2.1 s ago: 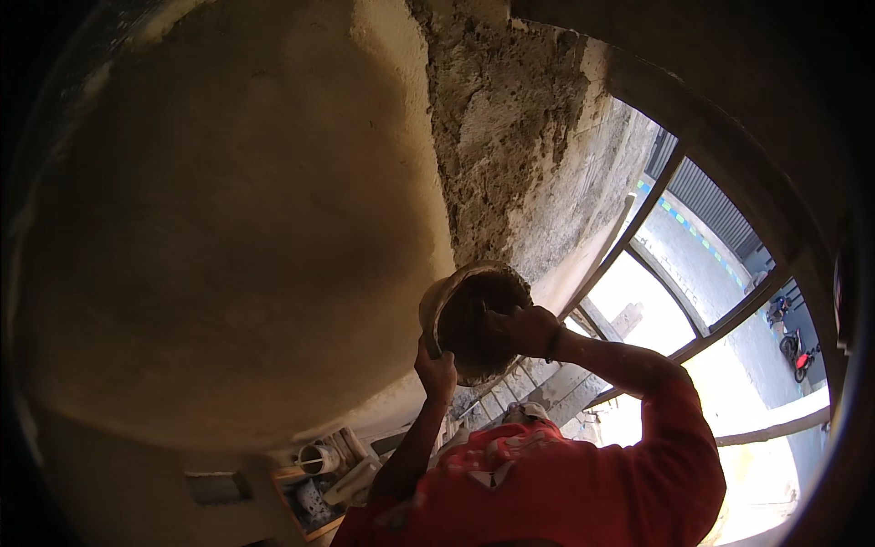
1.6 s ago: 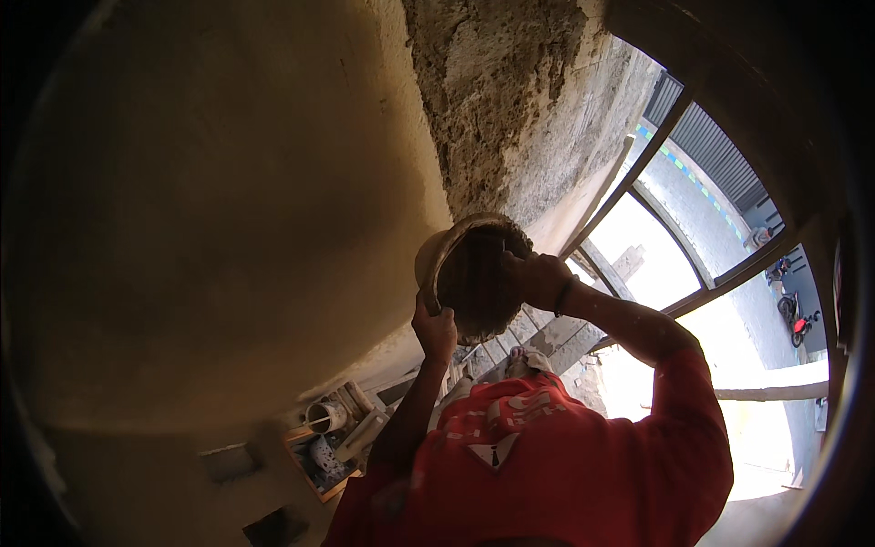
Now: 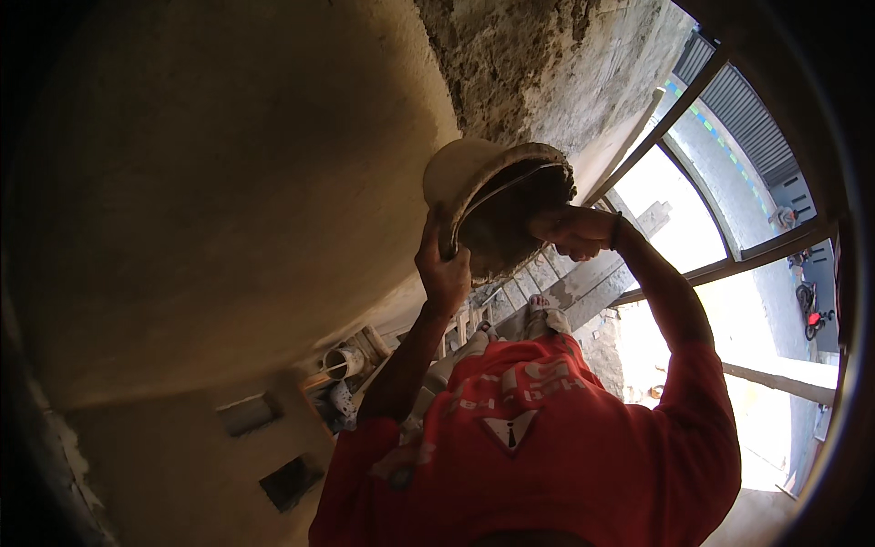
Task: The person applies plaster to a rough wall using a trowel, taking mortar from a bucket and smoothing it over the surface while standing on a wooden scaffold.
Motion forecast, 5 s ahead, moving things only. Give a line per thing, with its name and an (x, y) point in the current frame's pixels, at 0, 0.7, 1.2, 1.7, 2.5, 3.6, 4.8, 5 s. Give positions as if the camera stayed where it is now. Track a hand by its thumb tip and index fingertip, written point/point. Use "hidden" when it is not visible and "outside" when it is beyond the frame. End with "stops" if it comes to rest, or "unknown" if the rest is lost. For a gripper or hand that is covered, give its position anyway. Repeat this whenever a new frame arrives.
mortar bucket: (492, 202) (493, 187) (498, 222) (463, 257) (464, 226) (499, 176) (487, 180) (479, 181)
wooden-handled trowel: (522, 226) (506, 221) (644, 152) (743, 183) (544, 201) (530, 213) (521, 220) (558, 193)
left hand: (460, 250)/(440, 209) (462, 225)/(444, 200) (467, 251)/(449, 227) (432, 293)/(416, 272) (439, 264)/(423, 250) (468, 224)/(448, 194) (455, 231)/(433, 197) (445, 233)/(421, 202)
right hand: (549, 232)/(543, 236) (548, 253)/(525, 240) (643, 195)/(632, 177) (692, 152)/(708, 160) (562, 251)/(554, 221) (558, 242)/(539, 213) (556, 254)/(535, 233) (589, 233)/(574, 215)

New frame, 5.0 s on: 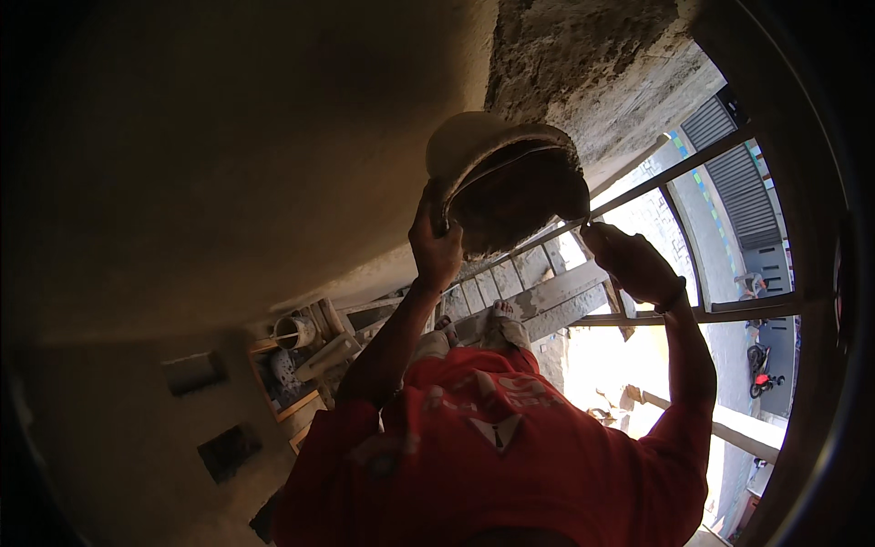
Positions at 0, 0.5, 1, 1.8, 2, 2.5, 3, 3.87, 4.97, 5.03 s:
mortar bucket: (503, 181) (473, 191) (494, 204) (515, 208) (519, 219) (498, 198) (460, 226) (403, 249) (449, 268) (446, 272)
wooden-handled trowel: (580, 213) (568, 257) (522, 251) (541, 229) (536, 254) (526, 228) (718, 223) (655, 72) (565, 237) (560, 232)
left hand: (455, 224)/(439, 186) (441, 227)/(421, 202) (464, 231)/(447, 204) (476, 243)/(464, 202) (476, 248)/(464, 208) (461, 230)/(442, 196) (424, 253)/(405, 234) (382, 291)/(367, 281) (414, 285)/(406, 280) (411, 290)/(401, 282)
right hand: (599, 259)/(589, 238) (579, 297)/(571, 294) (551, 281)/(533, 279) (555, 239)/(570, 255) (555, 263)/(550, 272) (569, 271)/(540, 255) (701, 249)/(698, 232) (612, 100)/(635, 91) (541, 259)/(539, 258) (537, 254)/(535, 253)

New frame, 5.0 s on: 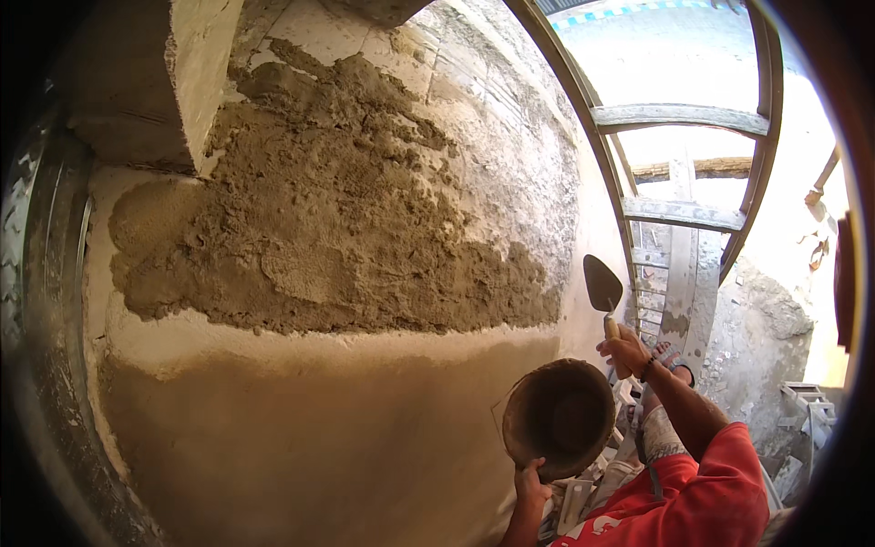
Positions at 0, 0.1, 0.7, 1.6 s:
mortar bucket: (559, 417) (563, 418) (580, 390) (561, 422)
wooden-handled trowel: (606, 298) (597, 302) (614, 290) (612, 281)
left hand: (540, 460)/(535, 458) (543, 461)/(536, 458) (545, 425)/(541, 417) (538, 453)/(539, 448)
right hand: (606, 346)/(607, 341) (598, 348)/(599, 344) (613, 341)/(620, 334) (622, 319)/(623, 318)

